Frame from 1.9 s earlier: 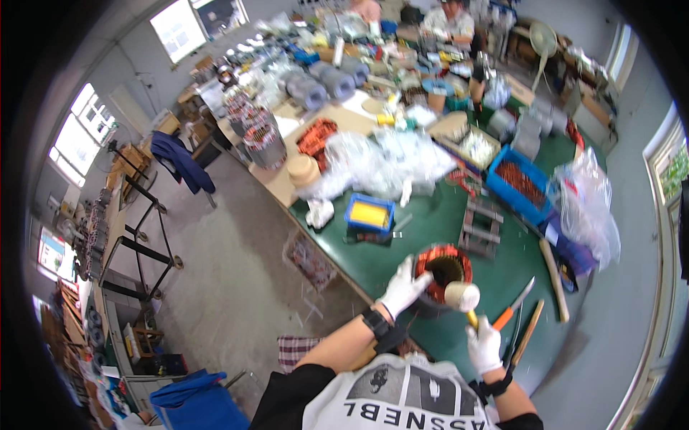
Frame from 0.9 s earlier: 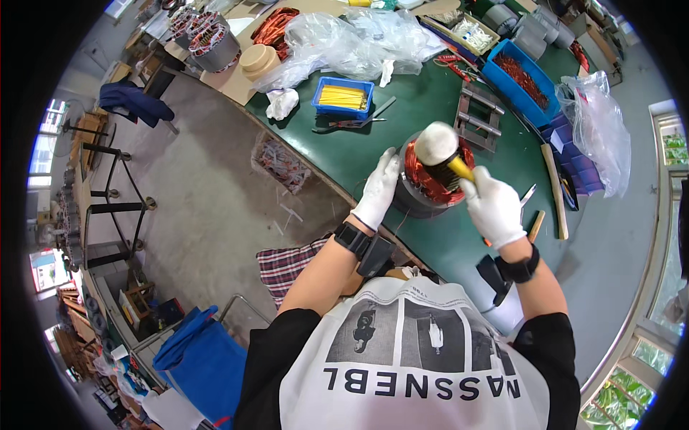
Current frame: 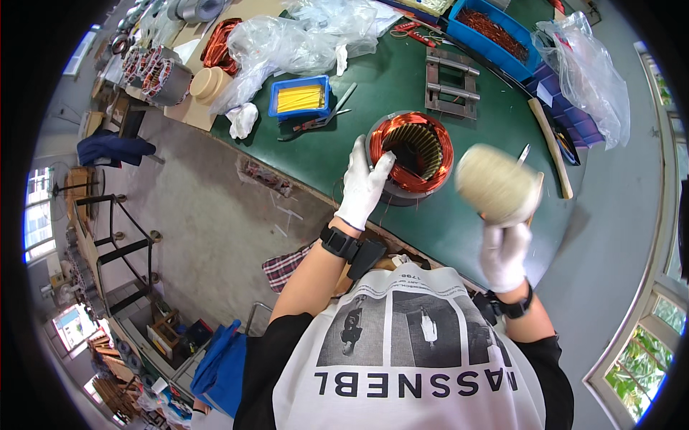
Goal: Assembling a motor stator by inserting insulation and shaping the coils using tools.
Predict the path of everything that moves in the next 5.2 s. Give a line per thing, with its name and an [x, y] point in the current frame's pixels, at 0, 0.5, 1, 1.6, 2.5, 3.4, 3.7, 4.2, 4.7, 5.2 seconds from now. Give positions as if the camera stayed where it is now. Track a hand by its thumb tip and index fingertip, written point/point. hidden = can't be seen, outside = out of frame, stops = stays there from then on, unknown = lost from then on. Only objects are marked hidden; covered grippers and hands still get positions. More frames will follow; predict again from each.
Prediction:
white rubber mallet with yellow handle: [503, 204] [484, 177] [501, 135] [415, 144] [251, 18] [461, 164] [456, 163] [425, 177] [444, 170] [423, 190]
motor stator with copper coils: [409, 157] [412, 155] [413, 156] [415, 161] [422, 139] [409, 154] [406, 154] [414, 156] [404, 156] [413, 156]
left hand: [389, 155]/[360, 138] [393, 153]/[367, 135] [392, 153]/[366, 135] [374, 150]/[370, 139] [382, 186]/[383, 167] [422, 191]/[423, 174] [426, 195]/[424, 177] [410, 207]/[363, 166] [403, 201]/[357, 157] [398, 202]/[361, 156]
right hand: [485, 212]/[491, 205] [485, 194]/[495, 199] [491, 146]/[495, 153] [426, 161]/[439, 160] [292, 50]/[290, 43] [460, 179]/[454, 192] [452, 180]/[443, 193] [493, 150]/[485, 160] [455, 183]/[457, 196] [423, 211]/[420, 214]

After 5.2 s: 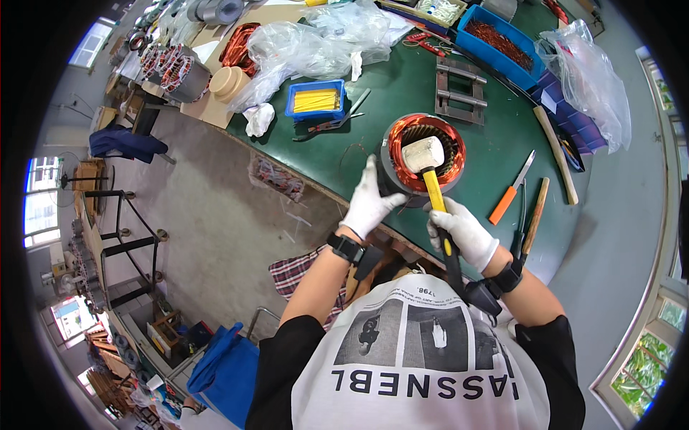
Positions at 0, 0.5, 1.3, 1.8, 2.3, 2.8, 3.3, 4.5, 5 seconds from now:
white rubber mallet with yellow handle: [433, 188] [440, 191] [459, 183] [529, 103] [457, 199] [467, 189] [510, 112] [472, 189] [483, 154]
motor stator with copper coils: [423, 159] [426, 158] [429, 164] [425, 169] [432, 168] [429, 173] [423, 171] [425, 178] [424, 170]
left hand: [409, 203]/[373, 157] [412, 197]/[381, 156] [384, 177]/[402, 179] [380, 177]/[396, 181] [384, 168]/[401, 171] [379, 163]/[390, 165] [370, 166]/[384, 169] [380, 173]/[390, 179] [373, 167]/[390, 170]
right hand: [433, 207]/[429, 212] [468, 191]/[468, 200] [468, 193]/[476, 208] [518, 144]/[516, 158] [501, 193]/[493, 204] [483, 195]/[492, 202] [514, 148]/[514, 157] [473, 207]/[473, 215] [504, 167]/[494, 176]

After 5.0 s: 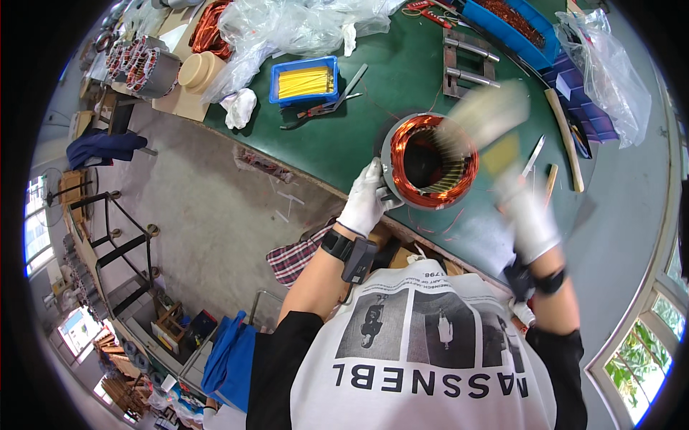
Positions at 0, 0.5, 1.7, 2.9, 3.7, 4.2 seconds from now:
white rubber mallet with yellow handle: [500, 154] [461, 201] [467, 192] [488, 188] [508, 210] [507, 207]
motor stator with copper coils: [428, 161] [429, 165] [422, 169] [425, 177] stops
round beige stepped coil-shaping plug: [200, 72] [200, 72] [200, 72] [190, 93] [430, 170] [429, 167]
left hand: [371, 160]/[389, 161] [373, 150]/[381, 151] [376, 142]/[367, 140] [193, 88]/[164, 97] [428, 203]/[428, 126] [431, 195]/[436, 128]
right hand: [523, 172]/[511, 179] [463, 222]/[469, 229] [481, 205]/[492, 202] [469, 198]/[475, 194] [500, 224]/[496, 232] [499, 221]/[497, 229]

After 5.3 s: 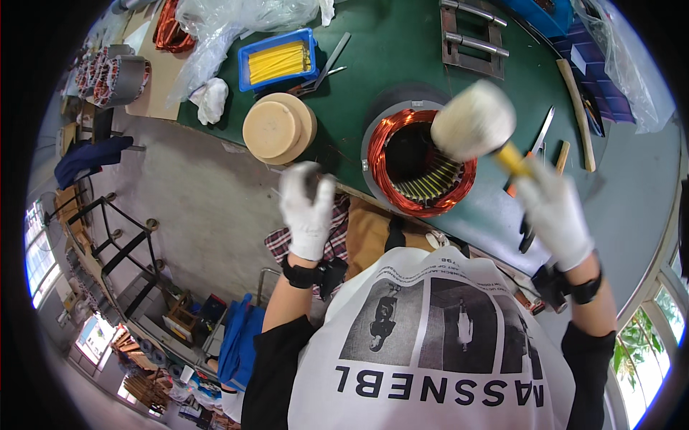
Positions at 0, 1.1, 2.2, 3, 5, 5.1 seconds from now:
white rubber mallet with yellow handle: [507, 157] [546, 136] [576, 46] [449, 205] [464, 187] [470, 175]
left hand: [330, 176]/[314, 161] [360, 170]/[376, 166] [346, 157]/[368, 159] [350, 144]/[368, 142] [355, 131]/[371, 135] [352, 131]/[370, 136]
right hand: [515, 182]/[521, 178] [514, 188]/[524, 193] [567, 85]/[561, 108] [468, 217]/[478, 220] [469, 200]/[479, 200] [473, 194]/[484, 195]

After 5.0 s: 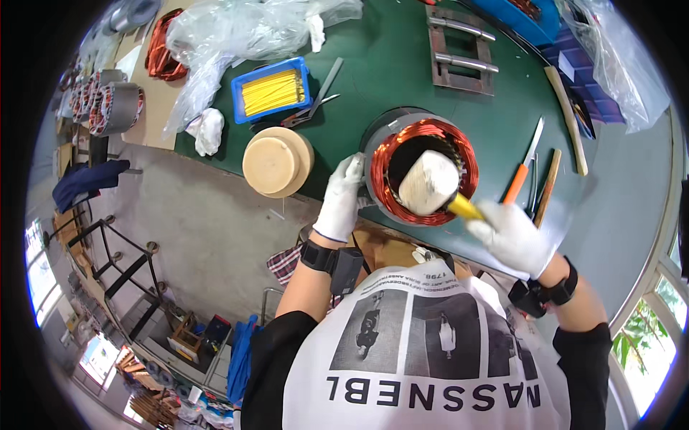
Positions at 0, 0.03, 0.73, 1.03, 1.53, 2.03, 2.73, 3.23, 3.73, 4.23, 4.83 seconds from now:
white rubber mallet with yellow handle: [460, 205] [464, 194] [459, 211] [575, 102] [529, 153] [523, 198] [517, 225] [520, 237] [515, 221] [496, 172] [520, 136]
round beige stepped coil-shaping plug: [277, 162] [277, 162] [277, 162] [277, 162] [277, 162] [278, 154] [347, 199] [441, 175] [442, 166] [440, 151] [453, 148]
left hand: [353, 155]/[368, 157] [351, 154]/[368, 158] [360, 161]/[381, 161] [350, 160]/[368, 160] [359, 140]/[367, 139] [281, 149]/[241, 131] [346, 226]/[262, 134] [438, 196]/[442, 120] [441, 191]/[455, 129] [440, 188]/[385, 117] [464, 189]/[408, 111]
right hand: [464, 218]/[474, 216] [468, 213]/[479, 212] [488, 206]/[494, 210] [565, 124]/[558, 135] [513, 181]/[519, 186] [520, 207]/[511, 214] [513, 236]/[504, 243] [516, 245]/[505, 251] [509, 233]/[504, 243] [498, 191]/[500, 182] [517, 160]/[521, 146]

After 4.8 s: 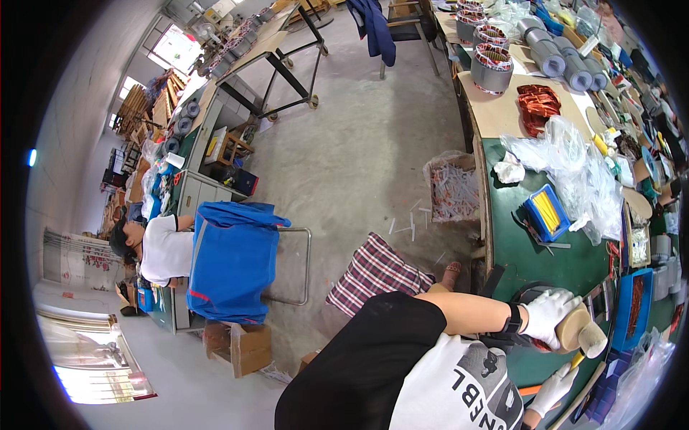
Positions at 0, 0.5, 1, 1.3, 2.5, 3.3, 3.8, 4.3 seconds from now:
white rubber mallet with yellow handle: [579, 358] [570, 362] [593, 405] [581, 358] [549, 373] [564, 409] [562, 399] [542, 412]
round beige stepped coil-shaping plug: [572, 327] [569, 325] [564, 327] [563, 323] [563, 326] [552, 314] [548, 282] [566, 339]
long pale wooden stick: [582, 393] [582, 393] [582, 393] [582, 393] [582, 393] [582, 393] [582, 393] [552, 406]
left hand: [552, 347]/[577, 297] [549, 342]/[572, 301] [543, 341]/[572, 299] [544, 338]/[571, 297] [546, 346]/[580, 313] [536, 328]/[568, 291] [541, 296]/[561, 242] [564, 353]/[597, 336]
right hand: [570, 364]/[572, 365] [560, 366]/[562, 364] [595, 407]/[592, 393] [577, 370]/[575, 375] [542, 376]/[539, 374] [559, 409]/[555, 414] [557, 406]/[555, 405] [535, 410]/[533, 404]

